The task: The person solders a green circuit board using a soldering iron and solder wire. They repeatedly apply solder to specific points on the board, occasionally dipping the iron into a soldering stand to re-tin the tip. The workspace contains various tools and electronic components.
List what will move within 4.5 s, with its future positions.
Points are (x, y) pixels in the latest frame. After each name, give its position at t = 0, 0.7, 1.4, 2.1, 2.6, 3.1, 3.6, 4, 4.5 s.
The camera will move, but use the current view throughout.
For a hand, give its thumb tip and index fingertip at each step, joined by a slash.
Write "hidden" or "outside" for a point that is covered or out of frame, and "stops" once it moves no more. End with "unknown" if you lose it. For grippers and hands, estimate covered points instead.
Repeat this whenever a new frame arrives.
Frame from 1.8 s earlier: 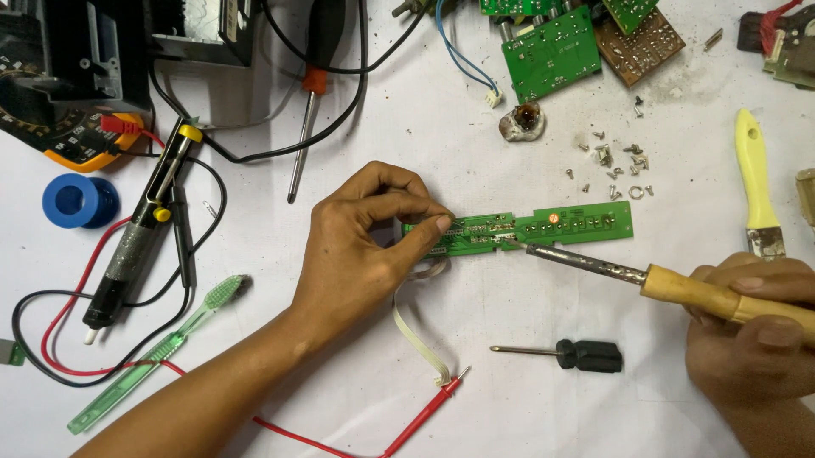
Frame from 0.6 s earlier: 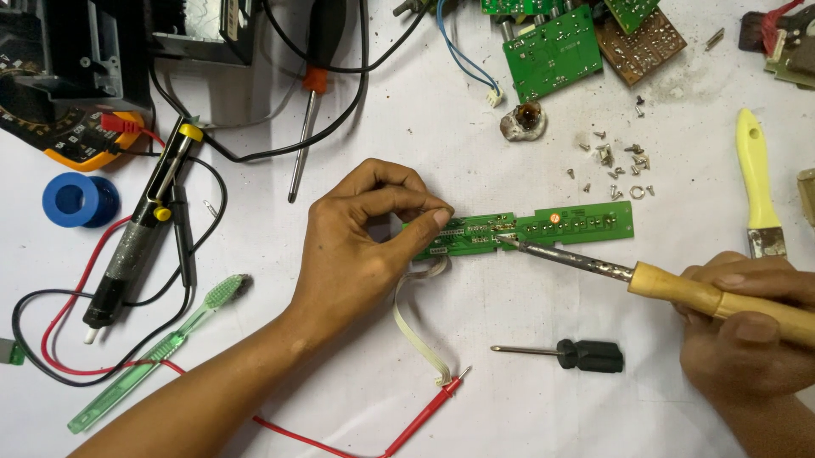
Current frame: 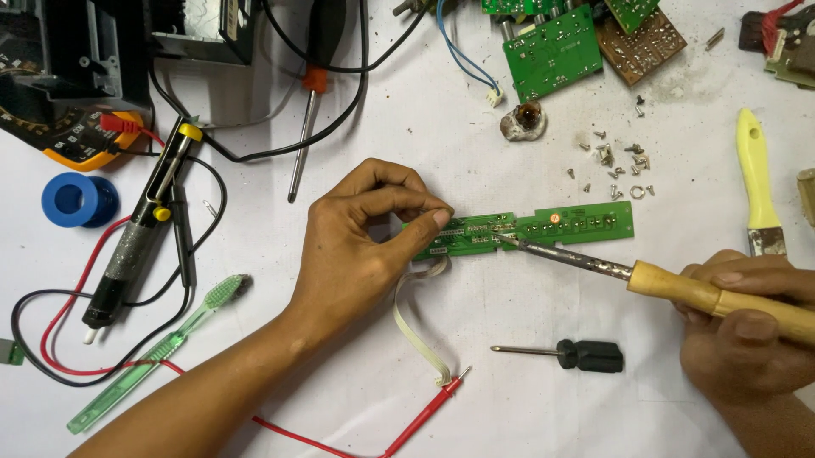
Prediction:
right hand: (753, 322)/(734, 290) (762, 322)/(734, 291) (773, 332)/(741, 291) (773, 336)/(741, 293) (768, 338)/(738, 292) (769, 336)/(738, 295) (767, 308)/(741, 298) (770, 333)/(742, 294) (765, 332)/(740, 293)

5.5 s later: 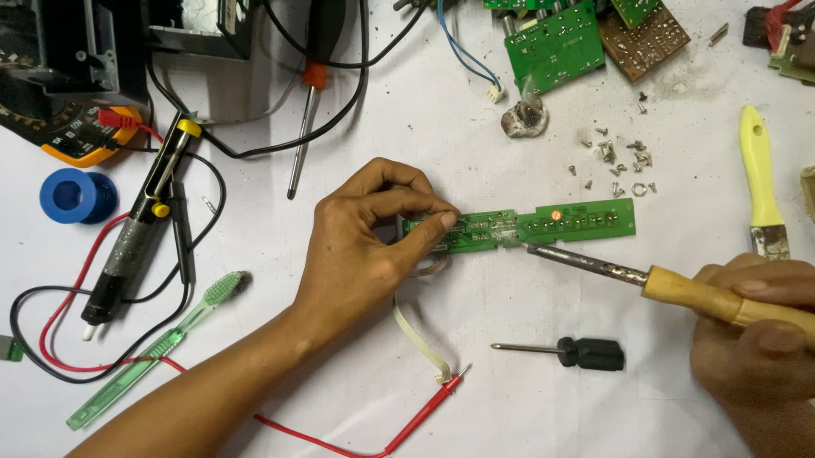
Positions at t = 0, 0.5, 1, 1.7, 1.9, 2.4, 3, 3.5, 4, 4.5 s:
right hand: (766, 309)/(751, 292) (770, 330)/(746, 289) (775, 300)/(730, 294) (758, 294)/(722, 307) (768, 306)/(715, 306) (764, 281)/(709, 308) (766, 320)/(747, 285) (765, 308)/(750, 287) (759, 294)/(740, 293) (771, 297)/(736, 311)

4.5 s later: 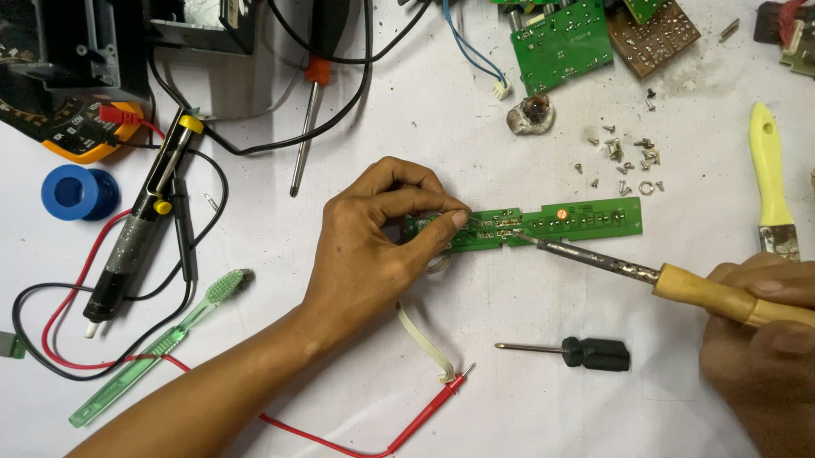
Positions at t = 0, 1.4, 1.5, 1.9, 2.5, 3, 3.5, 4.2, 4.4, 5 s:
soldering iron with wooden handle: (674, 282) (664, 284) (664, 284) (682, 284) (668, 284) (706, 222) (746, 161) (691, 152) (687, 148) (701, 147)
thin solder wire: (479, 219) (478, 222) (478, 222) (477, 217) (481, 220) (491, 176) (495, 107) (514, 96) stops
left hand: (462, 215)/(466, 207) (462, 219)/(466, 211) (462, 218)/(466, 210) (462, 215)/(465, 204) (462, 217)/(469, 208) (468, 176)/(470, 168) (469, 101)/(472, 98) (490, 92)/(496, 88) stops
right hand: (781, 299)/(743, 313) (774, 300)/(720, 307) (779, 322)/(761, 293) (786, 283)/(741, 309) (782, 306)/(739, 306) (812, 254)/(793, 241) outside (802, 153)/(797, 153) (792, 151)/(788, 151) outside/(799, 156)

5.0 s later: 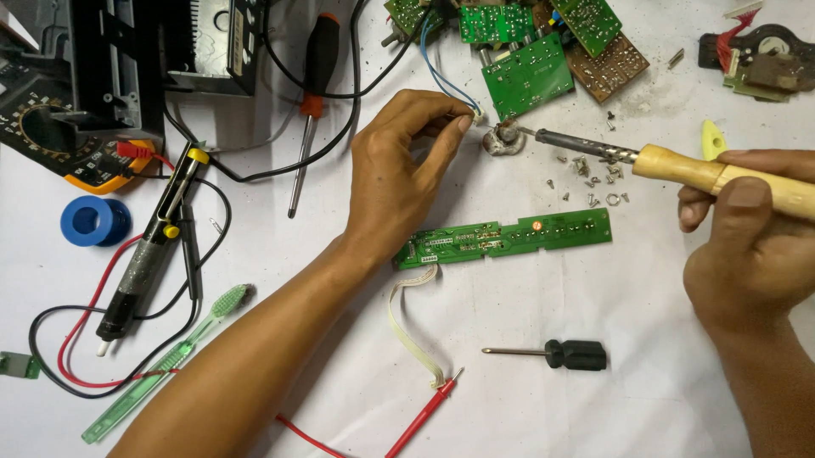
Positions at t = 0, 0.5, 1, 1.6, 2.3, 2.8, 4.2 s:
soldering iron with wooden handle: (653, 162) (666, 164) (665, 167) (664, 168) (656, 174) (659, 174) (753, 180)
right hand: (753, 174)/(737, 167) (769, 179)/(749, 168) (771, 187)/(745, 175) (768, 188)/(742, 176) (754, 195)/(743, 184) (756, 201)/(744, 181) (775, 231)/(790, 220)

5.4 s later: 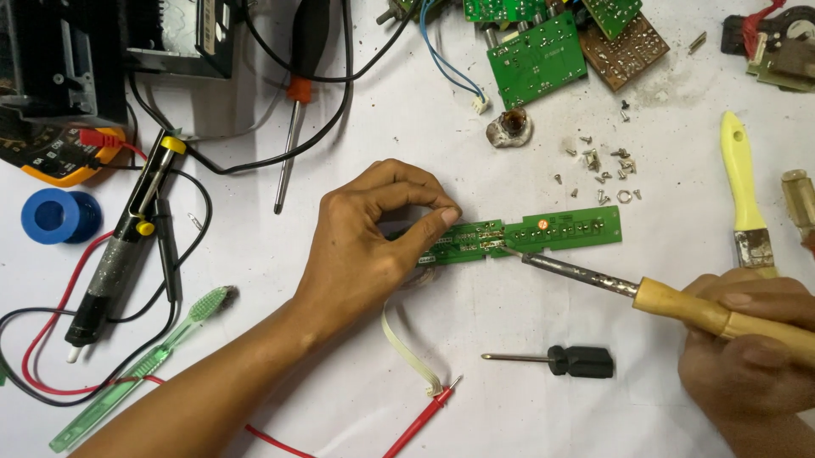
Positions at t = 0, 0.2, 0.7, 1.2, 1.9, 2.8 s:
right hand: (765, 359)/(737, 310) (760, 347)/(742, 303) (762, 340)/(742, 304) (756, 348)/(742, 305) (751, 335)/(741, 303) (739, 281)/(749, 352)

